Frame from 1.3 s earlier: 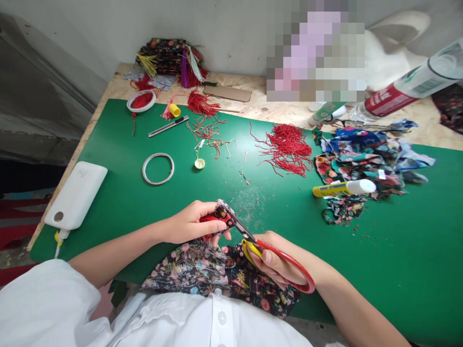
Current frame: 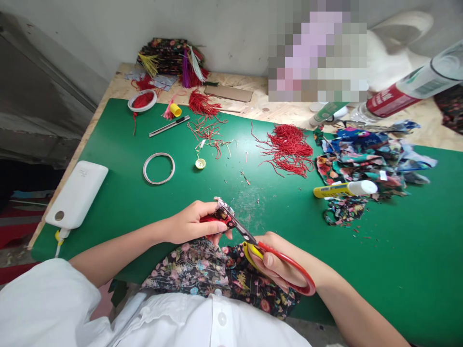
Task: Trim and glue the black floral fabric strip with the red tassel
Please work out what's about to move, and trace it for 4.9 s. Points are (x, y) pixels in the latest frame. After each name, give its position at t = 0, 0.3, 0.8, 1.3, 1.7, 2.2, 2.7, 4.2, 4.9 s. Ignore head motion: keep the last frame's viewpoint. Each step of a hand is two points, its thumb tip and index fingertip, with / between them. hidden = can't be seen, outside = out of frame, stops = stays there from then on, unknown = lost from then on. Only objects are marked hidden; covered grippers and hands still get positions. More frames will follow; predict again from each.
black floral fabric strip with red tassel: (221, 215) (221, 216) (221, 222) (221, 226) (221, 226) (221, 225) (223, 221) (242, 212) (245, 220)
red and yellow handled scissors: (260, 246) (260, 246) (259, 246) (257, 246) (257, 245) (256, 244) (254, 241) (293, 225) (288, 218)
left hand: (230, 227)/(228, 232) (228, 223)/(229, 232) (228, 215)/(230, 230) (229, 220)/(228, 239) (226, 219)/(227, 238) (225, 219)/(226, 239) (226, 216)/(228, 232) (230, 212)/(228, 219) (227, 212)/(231, 213)
right hand: (262, 257)/(264, 267) (263, 256)/(263, 266) (272, 256)/(261, 266) (270, 255)/(258, 265) (265, 253)/(259, 265) (261, 252)/(262, 264) (257, 251)/(257, 259) (261, 218)/(267, 224) (266, 213)/(267, 218)

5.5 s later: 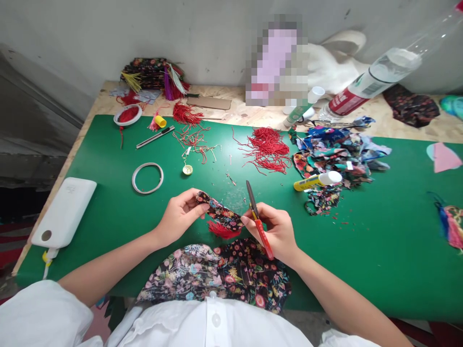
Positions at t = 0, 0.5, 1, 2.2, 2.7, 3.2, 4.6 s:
black floral fabric strip with red tassel: (222, 214) (211, 212) (197, 196) stops
red and yellow handled scissors: (258, 221) (252, 229) (244, 227) (248, 236) stops
left hand: (211, 205)/(206, 206) (223, 228)/(220, 231) (211, 203)/(208, 206) (214, 215)/(214, 214) stops
right hand: (238, 220)/(246, 223) (228, 231)/(234, 229) (227, 239)/(248, 230) (227, 248)/(253, 237) (230, 250)/(254, 245) (234, 246)/(253, 252) (238, 245)/(252, 252)

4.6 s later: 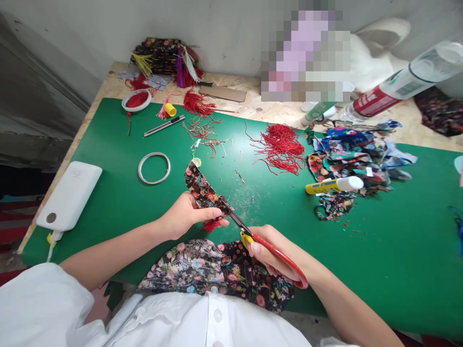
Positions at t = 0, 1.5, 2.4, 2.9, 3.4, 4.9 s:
left hand: (226, 211)/(222, 211) (222, 203)/(217, 202) (225, 204)/(217, 208) (225, 206)/(218, 211) (223, 207)/(219, 210) (224, 209)/(222, 211)
right hand: (247, 246)/(258, 252) (246, 244)/(256, 250) (251, 250)/(251, 251) (255, 253)/(251, 252) (253, 252)/(251, 251) (249, 251)/(254, 251)

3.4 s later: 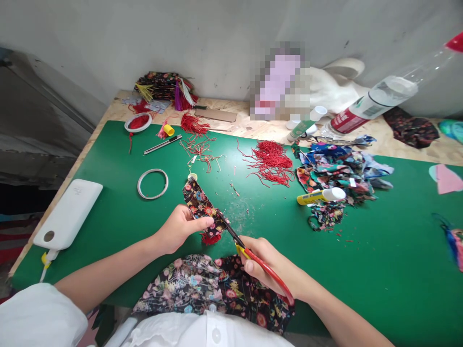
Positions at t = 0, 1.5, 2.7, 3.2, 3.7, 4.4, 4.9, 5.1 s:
black floral fabric strip with red tassel: (203, 208) (204, 209) (208, 213) (208, 214) (208, 214) (210, 214) (212, 217) (213, 218)
left hand: (218, 220)/(214, 223) (219, 222)/(218, 224) (220, 228)/(220, 231) (220, 227)/(220, 231) (218, 227)/(219, 233) (215, 212)/(208, 220) (217, 217)/(216, 226) (217, 217)/(217, 228)
right hand: (247, 263)/(248, 264) (243, 263)/(250, 264) (238, 268)/(250, 262) (239, 262)/(248, 264) (241, 262)/(246, 264) (243, 260)/(245, 264) (249, 260)/(244, 264) (248, 260)/(244, 264)

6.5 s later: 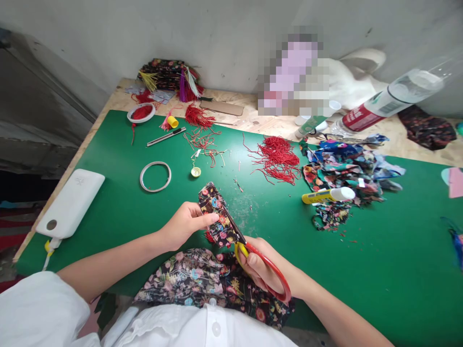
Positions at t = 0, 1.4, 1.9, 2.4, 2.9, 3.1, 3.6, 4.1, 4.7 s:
black floral fabric strip with red tassel: (218, 215) (221, 220) (221, 220) (222, 222) (223, 224) (223, 224) (223, 225) (225, 229) (225, 230)
left hand: (223, 215)/(217, 226) (224, 220)/(219, 231) (224, 221)/(219, 233) (226, 223)/(222, 234) (228, 224)/(220, 236) (228, 225)/(220, 236) (221, 208)/(217, 219) (223, 214)/(220, 226) (223, 214)/(223, 228)

